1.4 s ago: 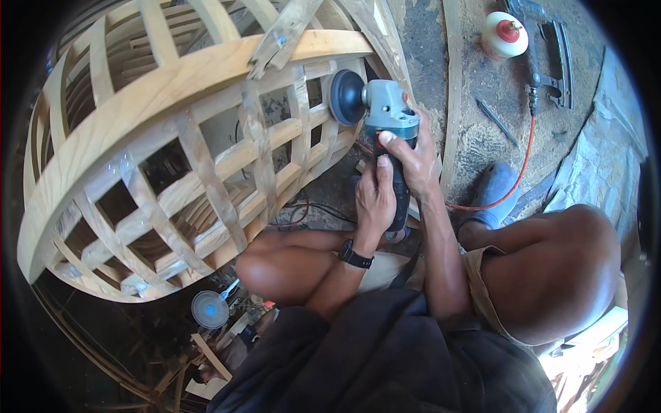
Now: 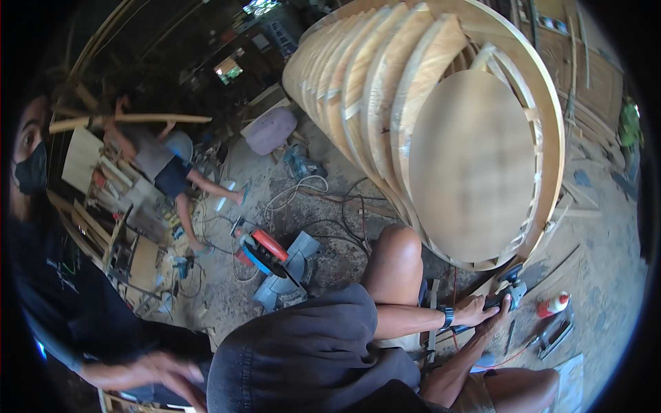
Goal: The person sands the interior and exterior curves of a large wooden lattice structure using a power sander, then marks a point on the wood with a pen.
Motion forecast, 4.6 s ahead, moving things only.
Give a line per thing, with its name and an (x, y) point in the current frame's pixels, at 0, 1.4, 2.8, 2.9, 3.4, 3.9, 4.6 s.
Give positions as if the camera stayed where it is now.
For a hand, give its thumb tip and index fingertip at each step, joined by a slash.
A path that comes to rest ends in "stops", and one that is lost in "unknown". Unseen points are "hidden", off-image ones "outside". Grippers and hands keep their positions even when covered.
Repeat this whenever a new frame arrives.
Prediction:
left hand: (496, 309)/(480, 304) (281, 276)/(294, 266) (154, 324)/(153, 326) (153, 325)/(152, 327) (152, 328)/(150, 329) (149, 329)/(145, 329) (138, 307)/(129, 304)
right hand: (509, 296)/(501, 294) (502, 283)/(501, 282) (504, 284)/(511, 281) (506, 285)/(513, 282) (492, 292)/(516, 283) (493, 292)/(518, 278) (475, 274)/(493, 262)

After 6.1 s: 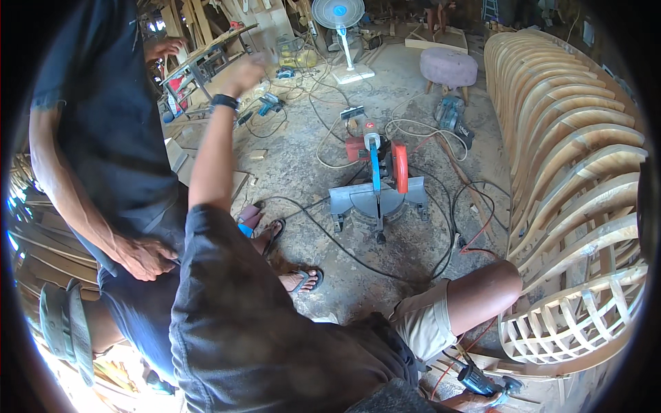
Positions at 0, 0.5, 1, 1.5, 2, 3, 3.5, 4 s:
angle grinder with sanding disc: (482, 384) (479, 378) (494, 375) (503, 367) stops
left hand: (262, 65)/(266, 64) (510, 343)/(506, 348) (498, 373)/(484, 362) (506, 360)/(492, 357) (507, 362)/(493, 357) (495, 359)/(492, 350) (503, 360)/(490, 355) (499, 368)/(491, 360)
right hand: (512, 351)/(510, 348) (489, 381)/(489, 378) (498, 374)/(491, 379) (509, 370)/(504, 375) (511, 370)/(503, 373) (513, 372)/(506, 376) (510, 371)/(503, 375) (506, 373)/(499, 374)

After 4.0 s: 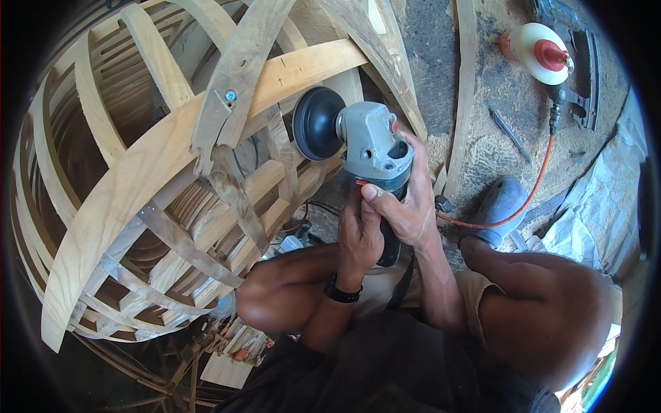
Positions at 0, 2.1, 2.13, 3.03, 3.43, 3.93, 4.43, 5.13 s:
angle grinder with sanding disc: (375, 163) (377, 159) (376, 159) (392, 153) (381, 156) (377, 153) (379, 152) (383, 156)
left hand: (370, 198)/(374, 177) (362, 196)/(383, 193) (362, 197)/(383, 193) (377, 193)/(375, 176) (391, 181)/(383, 168) (381, 179)/(388, 163) (381, 177)/(391, 160) (369, 181)/(383, 175)

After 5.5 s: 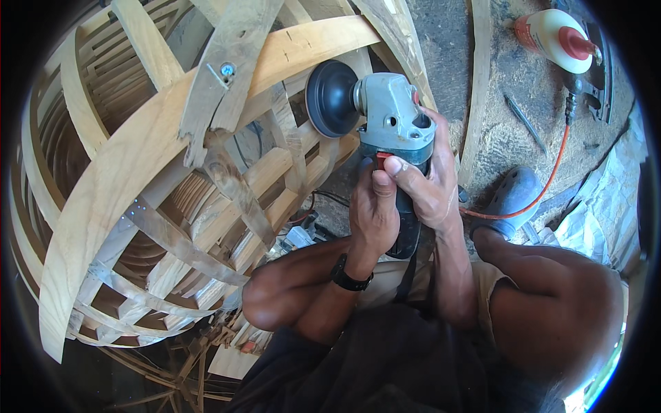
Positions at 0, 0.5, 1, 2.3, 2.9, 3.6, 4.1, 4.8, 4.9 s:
angle grinder with sanding disc: (395, 138) (391, 143) (391, 140) (369, 168) (383, 154) (426, 146) (429, 164) (388, 185) (373, 212)
left hand: (382, 174)/(392, 159) (379, 179)/(393, 159) (378, 178)/(395, 159) (382, 212)/(379, 178) (361, 189)/(389, 173) (418, 185)/(408, 175) (430, 215)/(405, 192) (407, 255)/(389, 224) (396, 271)/(380, 246)
right hand: (389, 161)/(411, 108) (385, 165)/(413, 109) (384, 165)/(412, 108) (356, 208)/(399, 121) (369, 184)/(409, 117) (427, 159)/(424, 130) (441, 155)/(415, 138) (481, 189)/(415, 129) (460, 123)/(418, 91)

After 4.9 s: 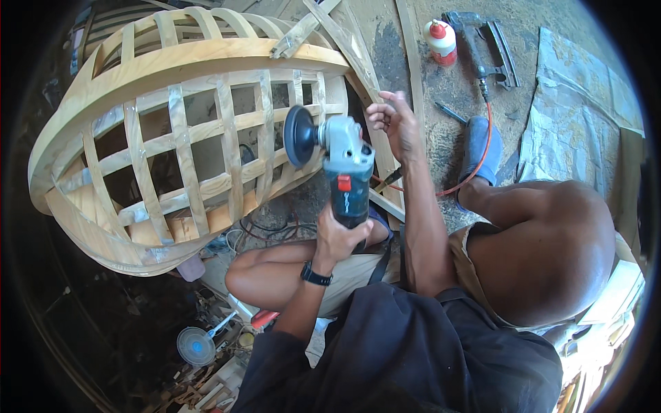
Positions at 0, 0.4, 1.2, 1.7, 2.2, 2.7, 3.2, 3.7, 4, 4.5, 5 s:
angle grinder with sanding disc: (347, 167) (344, 215) (335, 224) (334, 224) (334, 223) (337, 221) (338, 222) (339, 222) (340, 221) (348, 214) (381, 131)
left hand: (370, 222)/(354, 204) (366, 262)/(349, 241) (363, 269)/(349, 252) (363, 269)/(348, 252) (363, 268)/(349, 252) (365, 267)/(350, 250) (366, 267)/(350, 250) (367, 267)/(350, 251) (368, 267)/(353, 251) (374, 261)/(359, 243) (399, 193)/(391, 181)
right hand: (394, 97)/(372, 93) (322, 111)/(325, 74) (324, 101)/(317, 84) (336, 99)/(329, 81) (335, 107)/(323, 87) (339, 109)/(331, 83) (315, 110)/(303, 73) (318, 104)/(302, 76) (317, 104)/(302, 76) (342, 98)/(337, 82) (416, 96)/(398, 109)

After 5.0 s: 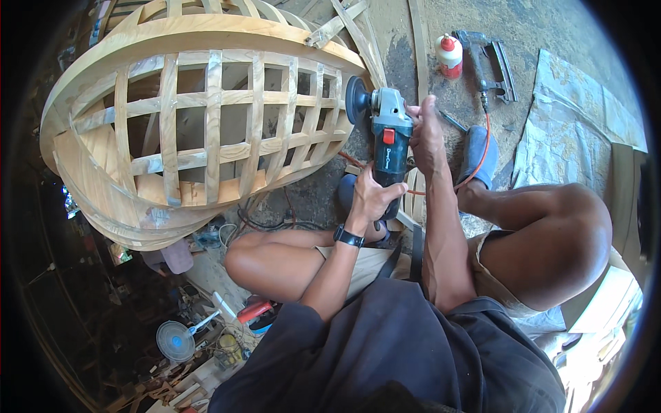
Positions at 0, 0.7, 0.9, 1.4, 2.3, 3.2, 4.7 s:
angle grinder with sanding disc: (390, 128) (374, 124) (370, 119) (372, 116) (365, 116) stops
left hand: (403, 186)/(395, 176) (363, 144)/(370, 161) (363, 140)/(370, 158) (366, 136)/(372, 151) (358, 135)/(365, 154) stops
right hand: (424, 100)/(406, 112) (370, 120)/(382, 116) (367, 117)/(381, 109) (367, 113)/(381, 107) (361, 117)/(376, 105) (364, 112)/(378, 103) (361, 113)/(376, 97)

